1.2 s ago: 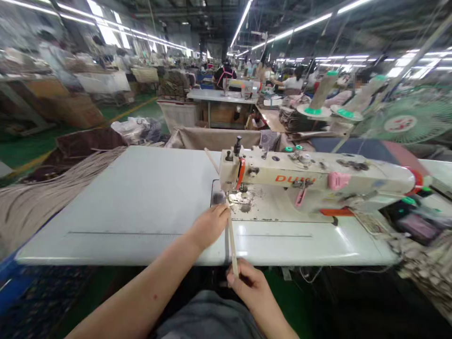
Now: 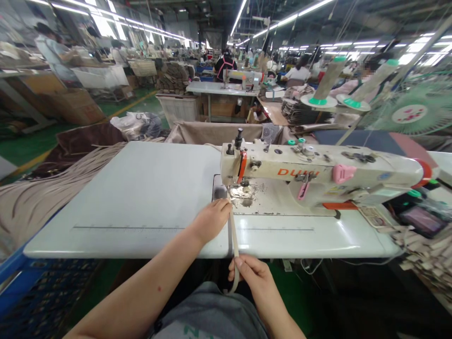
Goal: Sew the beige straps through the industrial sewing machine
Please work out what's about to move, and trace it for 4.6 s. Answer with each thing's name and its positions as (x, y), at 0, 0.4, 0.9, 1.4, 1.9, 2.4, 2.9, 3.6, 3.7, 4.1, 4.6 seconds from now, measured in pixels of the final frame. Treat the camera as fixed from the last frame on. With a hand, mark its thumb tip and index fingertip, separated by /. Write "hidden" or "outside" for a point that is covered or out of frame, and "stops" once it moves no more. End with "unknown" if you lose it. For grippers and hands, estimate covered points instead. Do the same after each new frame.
left hand: (228, 211)/(231, 212) (227, 209)/(235, 204) (228, 211)/(231, 211) (228, 211)/(232, 211) (228, 211)/(232, 211) (228, 212)/(231, 212) (228, 210)/(233, 206) (228, 211)/(231, 211) stops
right hand: (235, 255)/(229, 270) (235, 256)/(230, 272) (234, 258)/(230, 268) (230, 258)/(227, 264) (232, 244)/(229, 253) (235, 252)/(230, 266) (235, 257)/(230, 275) (228, 264)/(227, 270) (229, 262)/(225, 260) (233, 259)/(228, 268) (234, 257)/(229, 269)

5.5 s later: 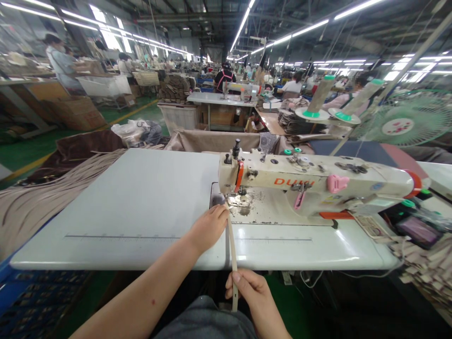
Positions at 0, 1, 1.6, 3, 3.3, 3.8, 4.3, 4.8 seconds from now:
long chain of beige straps: (232, 246) (232, 237) (233, 245) stops
right hand: (232, 269)/(227, 288) (229, 257)/(226, 261) (233, 271)/(226, 286) (226, 275)/(225, 285) (232, 268)/(225, 276) (230, 271)/(225, 284) (231, 271)/(225, 289) (230, 274)/(225, 292)

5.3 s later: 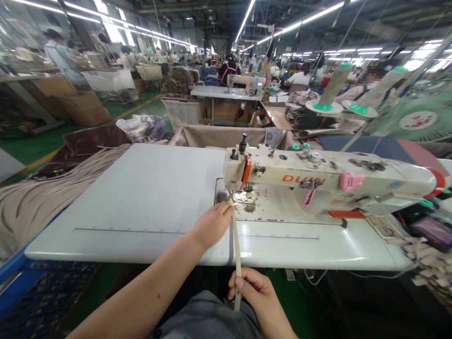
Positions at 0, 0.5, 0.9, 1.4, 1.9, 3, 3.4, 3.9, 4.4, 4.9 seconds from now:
right hand: (234, 275)/(228, 287) (235, 270)/(229, 276) (232, 263)/(226, 268) (237, 267)/(231, 281) (236, 268)/(230, 287) (233, 271)/(227, 272) (236, 268)/(230, 280) (235, 268)/(229, 280) (236, 268)/(230, 286) (234, 271)/(229, 283)

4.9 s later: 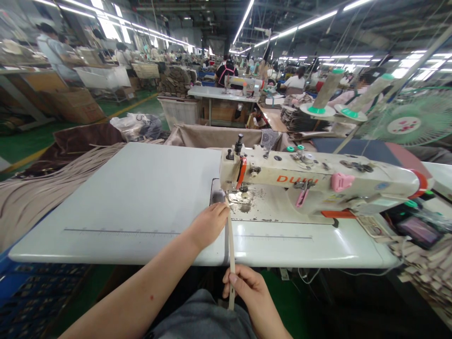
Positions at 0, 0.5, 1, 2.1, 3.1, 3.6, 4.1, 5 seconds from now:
left hand: (226, 217)/(229, 218) (225, 216)/(228, 218) (225, 215)/(228, 217) (225, 215)/(233, 207) (227, 214)/(231, 210) (226, 216)/(230, 216) stops
right hand: (229, 271)/(223, 283) (226, 271)/(222, 279) (229, 266)/(223, 277) (232, 264)/(225, 269) (232, 255)/(225, 259) (230, 267)/(229, 285) (230, 263)/(222, 266) (232, 263)/(225, 278)

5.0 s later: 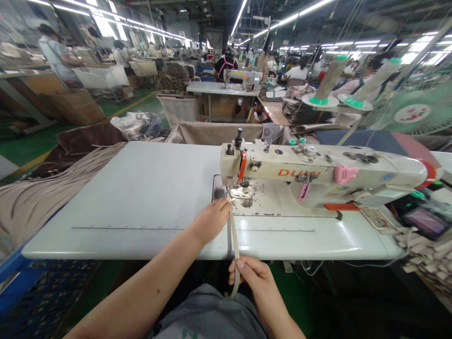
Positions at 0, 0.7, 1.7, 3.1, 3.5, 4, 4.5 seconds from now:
right hand: (235, 257)/(229, 271) (235, 259)/(229, 274) (232, 241)/(228, 239) (234, 258)/(228, 277) (231, 268)/(231, 285) (233, 260)/(228, 264) (232, 259)/(228, 271)

